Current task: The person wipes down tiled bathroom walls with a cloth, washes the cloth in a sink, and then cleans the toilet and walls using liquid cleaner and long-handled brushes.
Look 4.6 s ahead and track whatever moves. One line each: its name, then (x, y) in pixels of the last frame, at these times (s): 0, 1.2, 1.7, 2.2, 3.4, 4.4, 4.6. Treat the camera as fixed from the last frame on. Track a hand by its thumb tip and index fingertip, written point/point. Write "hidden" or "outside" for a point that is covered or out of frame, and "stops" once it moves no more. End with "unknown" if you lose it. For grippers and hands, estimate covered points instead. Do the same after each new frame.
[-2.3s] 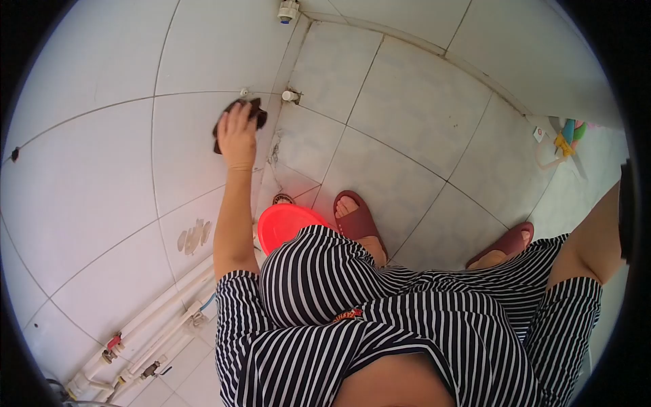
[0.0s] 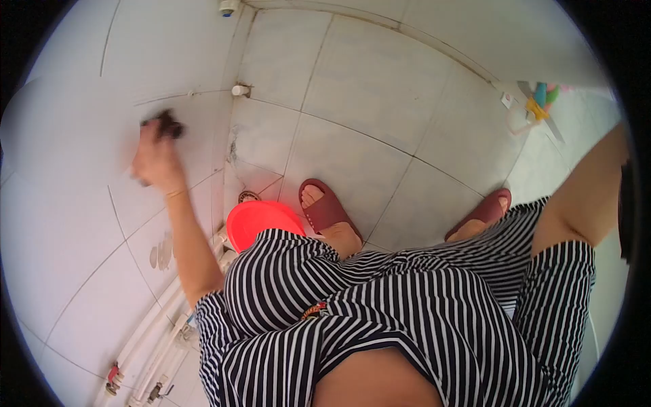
dark brown cloth: (163, 130) (134, 151) (185, 98) (226, 66) (190, 70) (38, 166) (92, 167)
left hand: (165, 135)/(155, 123) (118, 164)/(114, 154) unknown

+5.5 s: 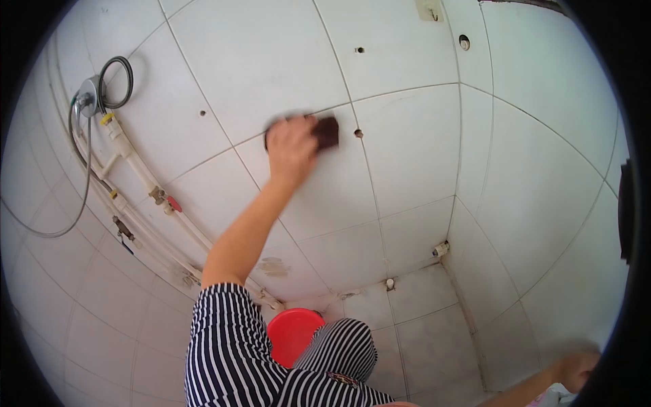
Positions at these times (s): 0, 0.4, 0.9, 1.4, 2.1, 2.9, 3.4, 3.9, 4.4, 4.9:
dark brown cloth: (308, 133) (324, 148) (343, 203) (355, 242) (377, 242) (408, 242) (415, 246) (362, 276) (292, 295) (311, 286)
left hand: (309, 147)/(309, 144) (307, 154)/(308, 150) (243, 31)/(236, 25) (355, 251)/(360, 245) (301, 46)/(301, 38) (398, 220)/(421, 216) (397, 233)/(420, 233) (347, 256)/(366, 258) (261, 276)/(287, 275) (291, 250)/(310, 259)

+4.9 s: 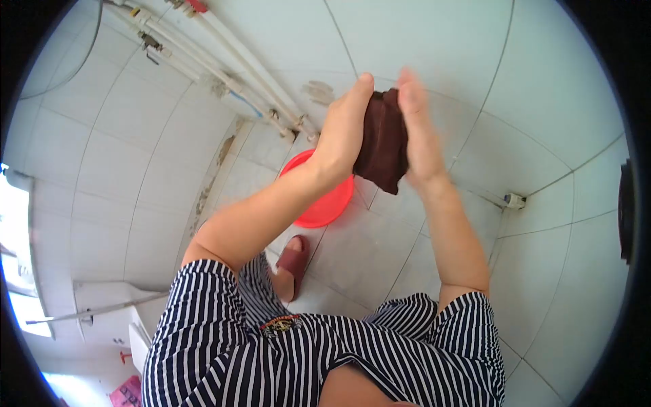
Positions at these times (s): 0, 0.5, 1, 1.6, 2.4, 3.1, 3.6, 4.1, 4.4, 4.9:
dark brown cloth: (381, 138) outside hidden hidden hidden outside (351, 0) outside outside hidden
left hand: (363, 78)/(387, 100) (327, 34)/(296, 13) (334, 47)/(301, 13) (325, 53)/(304, 13) (321, 51)/(302, 14) unknown
right hand: (402, 89)/(378, 81) outside unknown

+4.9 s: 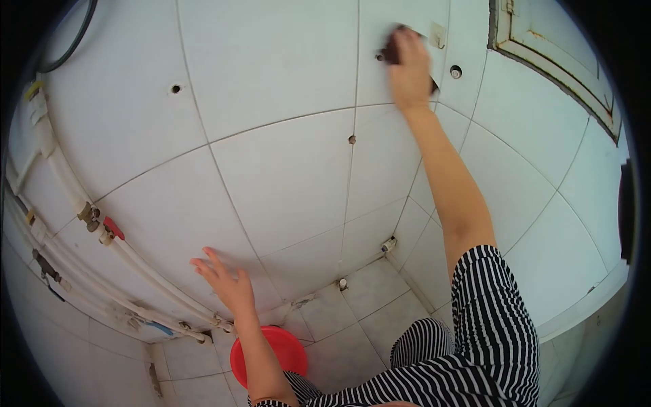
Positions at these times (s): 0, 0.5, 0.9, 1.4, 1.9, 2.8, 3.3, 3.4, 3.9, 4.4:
dark brown cloth: (403, 53) (143, 103) (292, 36) (233, 68) (270, 47) (155, 101) (397, 16) outside (115, 34) outside
right hand: (397, 59)/(397, 32) (111, 135)/(112, 105) (279, 49)/(263, 34) (201, 65)/(205, 51) (255, 67)/(244, 61) (168, 136)/(137, 137) (388, 12)/(391, 9) outside (122, 52)/(90, 53) unknown

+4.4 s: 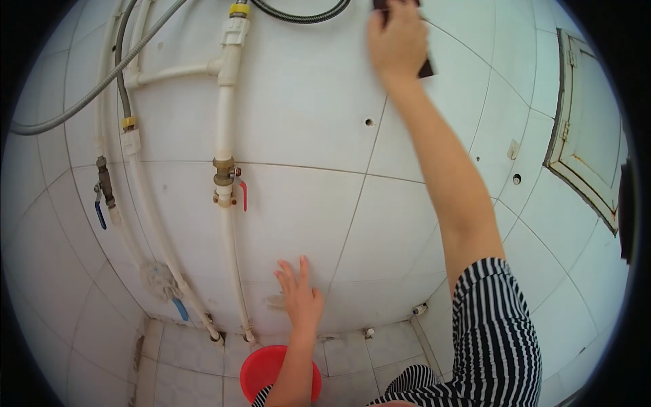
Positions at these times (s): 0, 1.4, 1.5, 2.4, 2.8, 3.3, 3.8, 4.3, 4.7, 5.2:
dark brown cloth: (403, 31) (277, 199) (288, 130) (369, 64) (297, 213) (506, 154) (512, 158) (394, 154) (400, 151) (321, 173)
left hand: (311, 289)/(302, 258) (308, 290)/(302, 260) (310, 289)/(302, 258) (320, 286)/(303, 257) (317, 288)/(304, 257) (318, 286)/(304, 256) (322, 286)/(306, 255) (325, 285)/(307, 256) (323, 284)/(303, 258) (304, 275)/(300, 260)
right hand: (374, 13)/outside (294, 203)/(289, 207) (306, 132)/(296, 131) (357, 51)/(367, 38) (303, 228)/(299, 230) (498, 157)/(503, 154) (501, 159)/(506, 152) (380, 173)/(381, 164) (412, 164)/(404, 162) (321, 187)/(318, 179)

